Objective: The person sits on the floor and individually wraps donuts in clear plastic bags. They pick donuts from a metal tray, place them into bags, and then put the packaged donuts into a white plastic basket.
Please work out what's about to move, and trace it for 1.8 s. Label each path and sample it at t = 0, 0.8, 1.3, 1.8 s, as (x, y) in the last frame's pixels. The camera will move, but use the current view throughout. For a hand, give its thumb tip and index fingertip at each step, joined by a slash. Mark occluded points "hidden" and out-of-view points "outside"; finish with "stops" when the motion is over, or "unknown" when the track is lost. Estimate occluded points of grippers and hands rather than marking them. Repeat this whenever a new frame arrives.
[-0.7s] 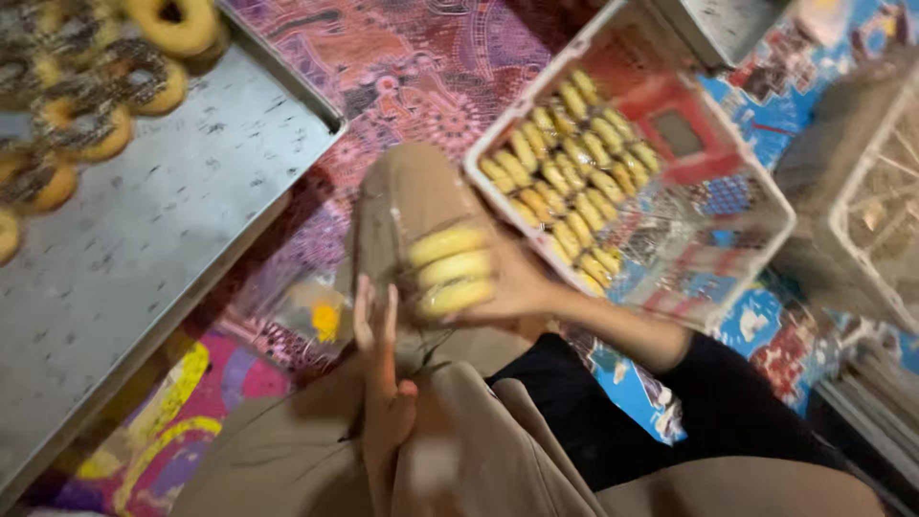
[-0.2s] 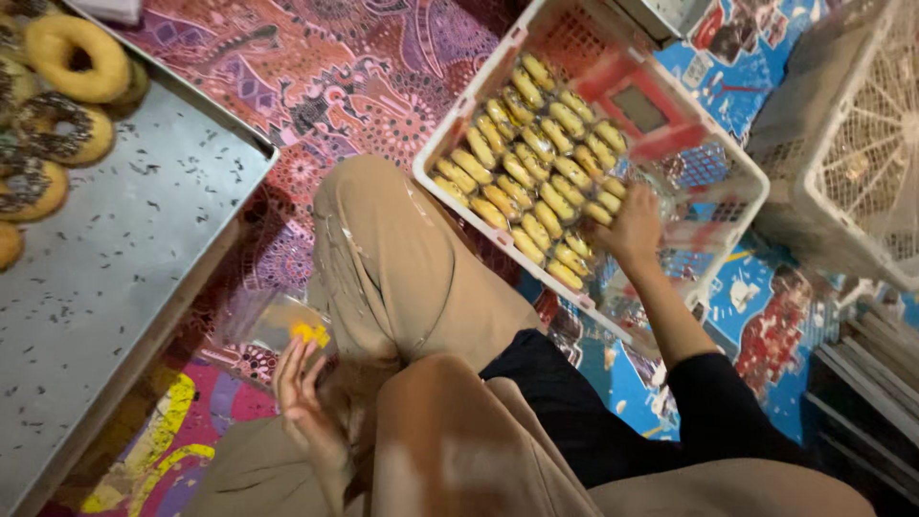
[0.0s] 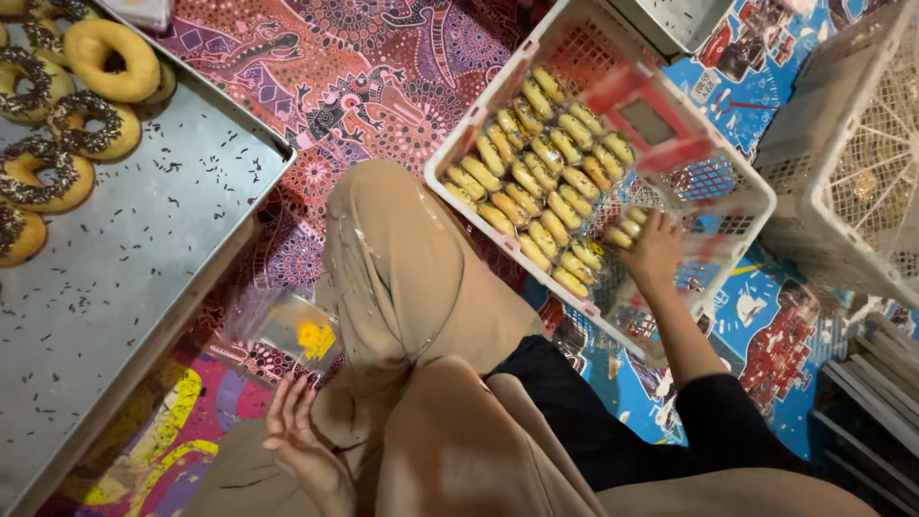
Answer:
empty clear plastic bag with yellow logo: (289, 327) (289, 327) (286, 334) (256, 366)
left hand: (262, 438)/(283, 375) (247, 503)/(237, 480) outside (261, 391)/(247, 380)
right hand: (612, 241)/(646, 207) (272, 476)/(256, 467) (291, 332)/(287, 326) (299, 377)/(287, 376)

